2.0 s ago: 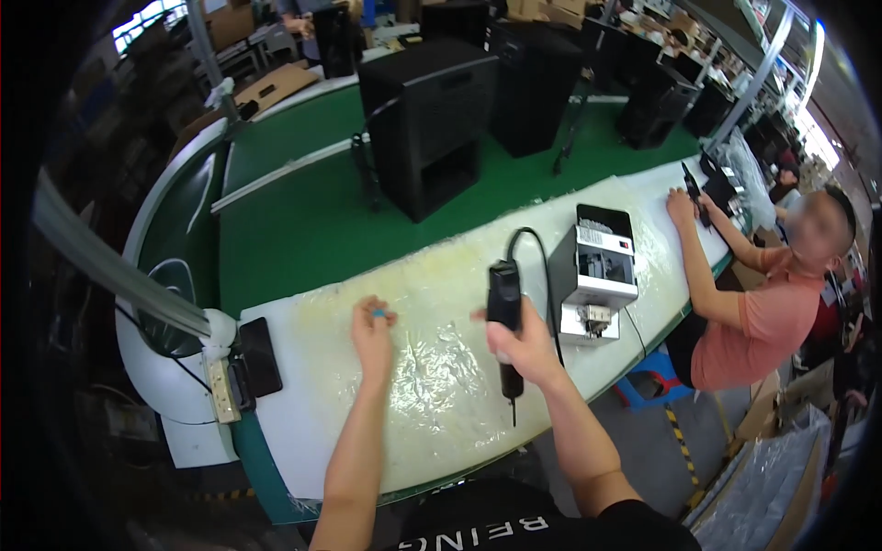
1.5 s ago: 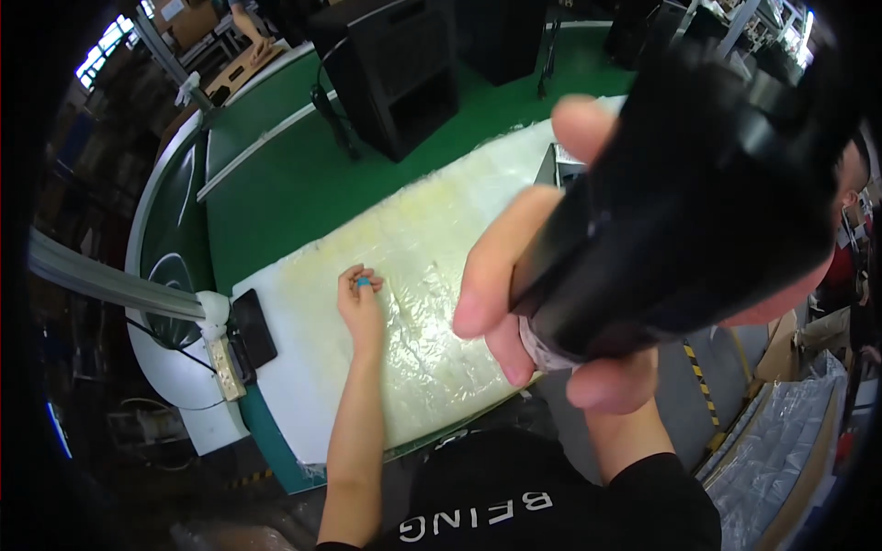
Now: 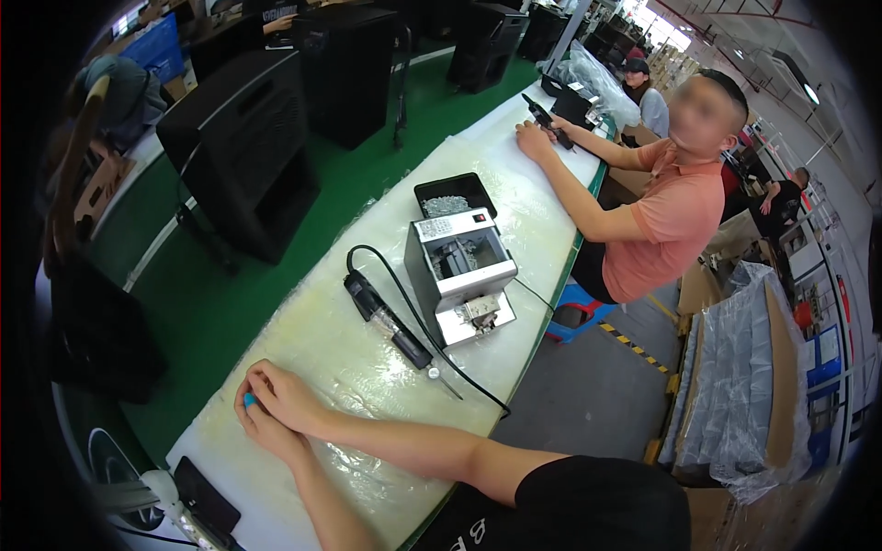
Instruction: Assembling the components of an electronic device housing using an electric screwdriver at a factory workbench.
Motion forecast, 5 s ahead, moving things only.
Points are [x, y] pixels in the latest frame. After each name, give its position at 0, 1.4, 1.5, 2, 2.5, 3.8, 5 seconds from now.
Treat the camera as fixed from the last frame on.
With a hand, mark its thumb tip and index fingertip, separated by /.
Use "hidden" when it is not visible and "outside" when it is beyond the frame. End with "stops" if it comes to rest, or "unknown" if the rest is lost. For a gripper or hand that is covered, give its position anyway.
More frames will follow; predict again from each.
black corded electric screwdriver: [387, 322] [387, 322] [387, 322] [387, 322] [387, 322] [387, 322] [553, 346]
black ribbed device housing: [99, 337] [99, 337] [99, 337] [99, 337] [99, 337] [235, 471] [286, 523]
left hand: [250, 397]/[247, 382] [265, 386]/[270, 373] [261, 382]/[266, 369] [276, 383]/[279, 369] [231, 394]/[224, 378] unknown
right hand: [253, 378]/[252, 376] [252, 378]/[249, 384] [253, 378]/[250, 383] [263, 370]/[260, 374] [262, 373]/[262, 379] [329, 331]/[298, 337] [559, 333]/[536, 295]

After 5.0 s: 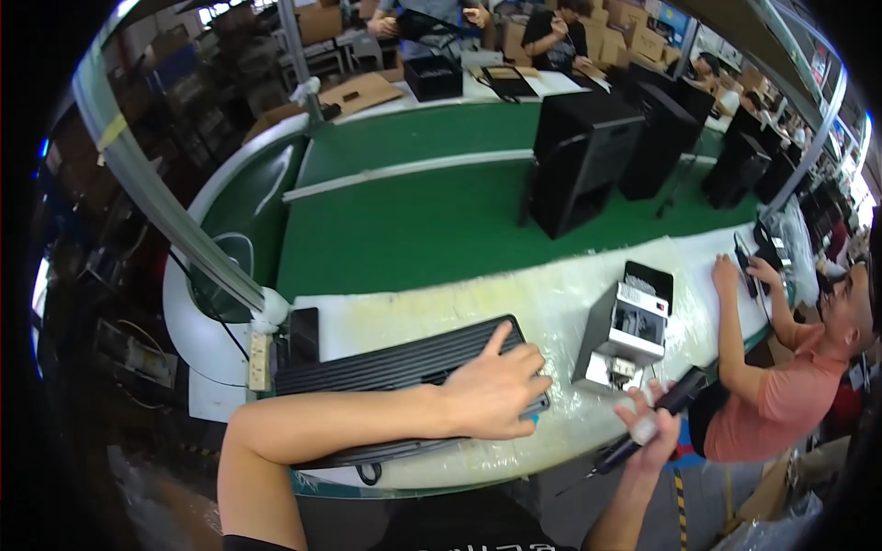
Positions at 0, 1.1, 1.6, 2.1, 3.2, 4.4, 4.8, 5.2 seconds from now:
black corded electric screwdriver: [650, 422] [674, 361] [663, 353] [681, 357] [673, 356] [647, 347] [646, 321] [622, 344]
black ribbed device housing: [400, 386] [436, 383] [419, 389] [409, 389] [420, 387] [405, 389] [436, 390] [432, 392]
left hand: [525, 422]/[539, 382] [530, 420]/[540, 390] [536, 415]/[543, 386] [536, 416]/[540, 384] [537, 416]/[536, 389] [531, 417]/[539, 387] [543, 415]/[564, 370] [544, 418]/[559, 378]
right hand: [662, 411]/[664, 379] [676, 364]/[712, 334] [642, 403]/[649, 282] [691, 420]/[699, 262] [685, 387]/[677, 226] [610, 396]/[632, 289] [561, 391]/[668, 280] [552, 387]/[625, 304]

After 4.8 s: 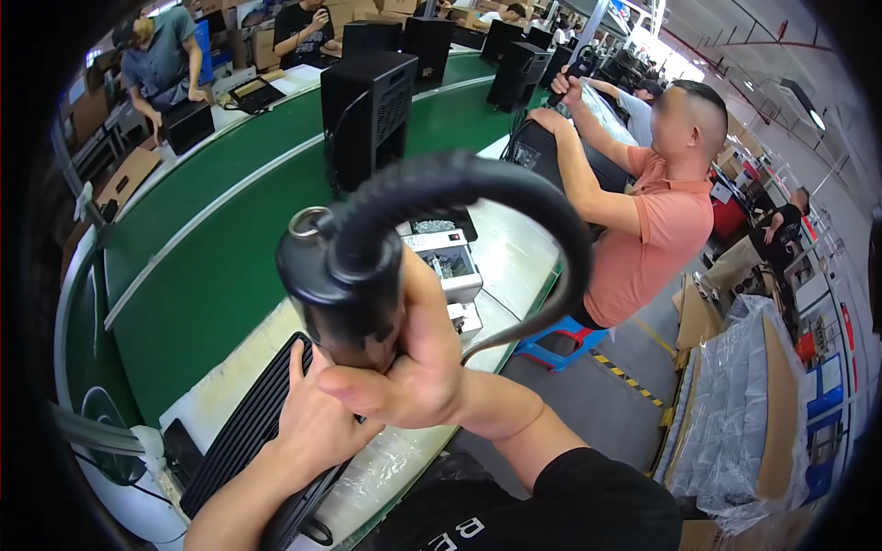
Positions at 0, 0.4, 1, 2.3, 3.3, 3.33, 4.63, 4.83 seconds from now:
black corded electric screwdriver: [347, 296] [366, 324] [538, 271] [347, 463] [298, 374] [356, 360] outside outside
black ribbed device housing: [269, 448] [272, 450] [271, 444] [267, 456] [263, 435] [268, 425] [253, 437] [254, 441]
left hand: [388, 410]/[379, 357] [391, 411]/[380, 366] [374, 412]/[362, 377] [326, 480]/[276, 444] [304, 497]/[262, 455] [293, 510]/[255, 469] [305, 501]/[276, 474] [307, 501]/[278, 475]
right hand: [316, 412]/[352, 235] [329, 402]/[343, 281] [546, 259]/[588, 207] outside/[288, 375] [427, 460]/[270, 277] [479, 418]/[310, 249] unknown

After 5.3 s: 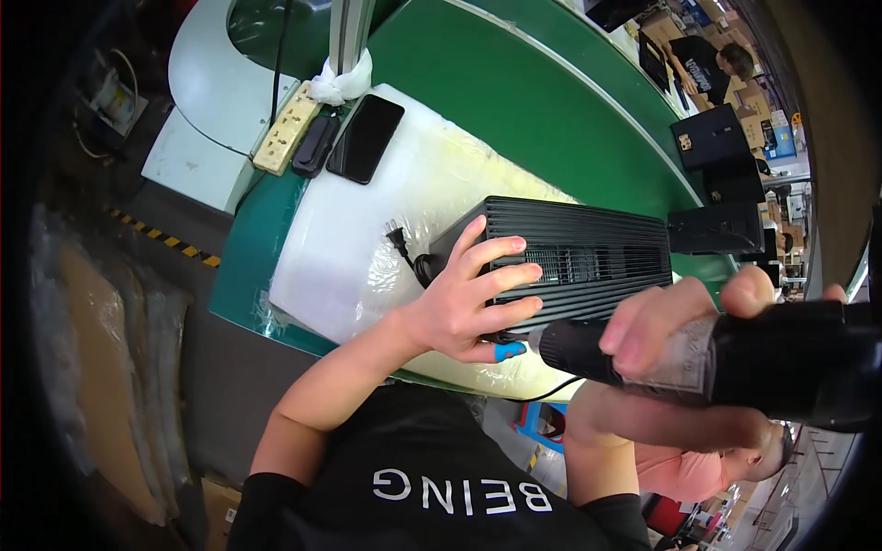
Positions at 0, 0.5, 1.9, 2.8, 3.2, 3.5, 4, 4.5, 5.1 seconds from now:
black corded electric screwdriver: [703, 361] [696, 359] [666, 414] [739, 418] [743, 386] [743, 376] [730, 414] [691, 390] [771, 333]
black ribbed device housing: [568, 269] [560, 268] [525, 347] [522, 355] [511, 353] [513, 354] [542, 347] [557, 342] [518, 337]
left hand: [515, 348]/[532, 309] [462, 331]/[445, 269] [425, 289]/[452, 205] [603, 353]/[609, 332] [599, 355]/[605, 337] [602, 350]/[600, 341] [601, 331]/[607, 311] [576, 328]/[582, 284] [555, 320]/[558, 282]
right hand: [781, 446]/[795, 262] [721, 371]/[729, 325] [678, 420]/[678, 390] [769, 463]/[789, 406] [775, 448]/[798, 380] [771, 426]/[786, 349] [750, 429]/[762, 398] [710, 397]/[715, 385] [796, 382]/[786, 267]

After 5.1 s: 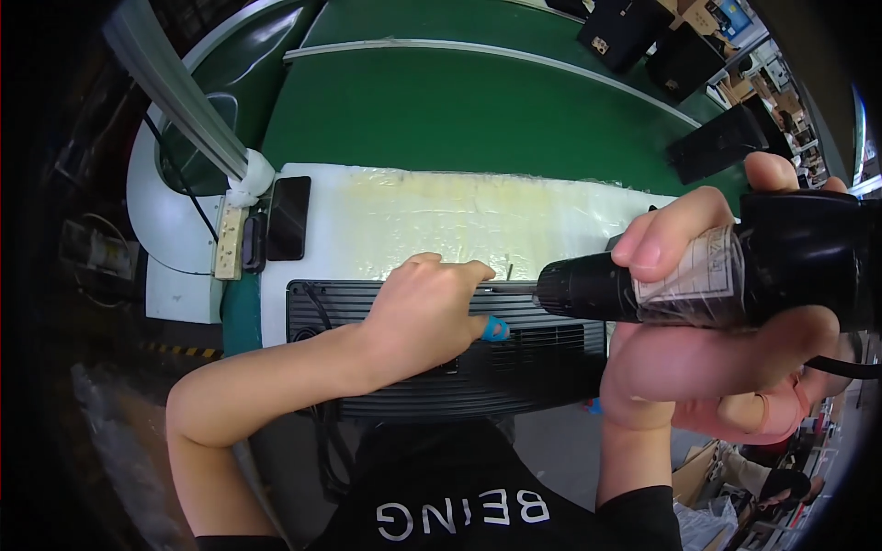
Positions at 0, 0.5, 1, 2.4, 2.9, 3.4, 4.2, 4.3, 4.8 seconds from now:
black corded electric screwdriver: [710, 273] [615, 245] [624, 284] [700, 352] [688, 375] [698, 380] [701, 382] [719, 379] [733, 382]
black ribbed device housing: [448, 351] [430, 348] [421, 351] [485, 353] stops
left hand: [487, 320]/[478, 278] [461, 325]/[446, 299] [458, 325]/[446, 306] [499, 272]/[516, 269] [525, 221]/[523, 213] unknown
right hand: [783, 385]/[714, 126] [693, 374]/[679, 75] [842, 372]/[817, 146] [721, 357]/[742, 339] [704, 377]/[721, 366] [714, 381]/[720, 365] [730, 396]/[732, 362] [746, 387]/[745, 344] [768, 383]/[768, 320]

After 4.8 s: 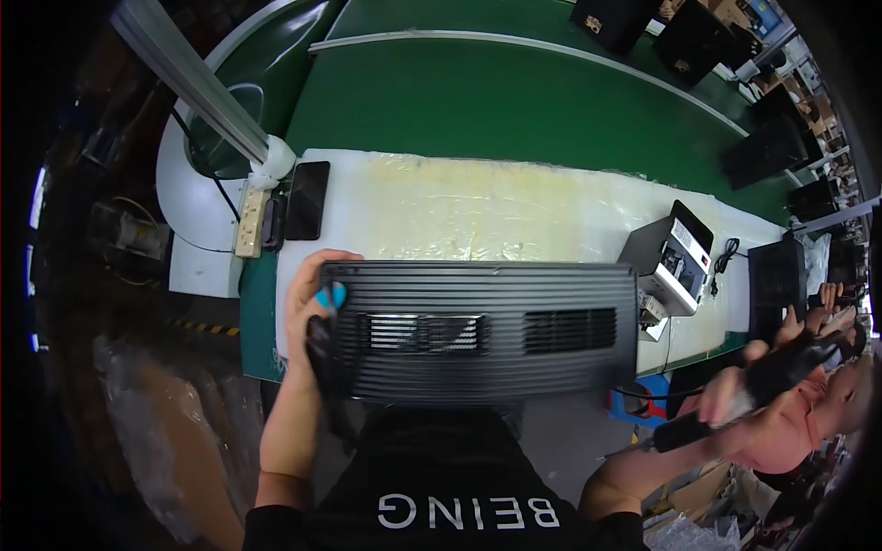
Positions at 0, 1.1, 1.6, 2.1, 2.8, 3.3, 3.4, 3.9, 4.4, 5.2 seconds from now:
black corded electric screwdriver: [744, 391] [444, 182] [391, 106] [781, 332] [760, 341] [300, 194] [322, 190] [254, 227] [785, 293] [580, 372]
black ribbed device housing: [475, 332] [486, 324] [443, 327] [514, 276] [495, 291] [477, 310] [474, 312] [462, 325] [491, 289] [494, 274]
left hand: [336, 298]/[345, 258] [416, 294]/[409, 262] [404, 288]/[398, 257] [349, 301]/[347, 258] [373, 308]/[366, 260] [398, 308]/[386, 264] [404, 309]/[385, 263] [402, 311]/[383, 264] [332, 294]/[343, 263] [331, 215]/[332, 220]
right hand: [781, 395]/[786, 325] [314, 102]/outside [263, 155]/[374, 85] [829, 337]/[829, 317] [827, 343]/[798, 276] unknown

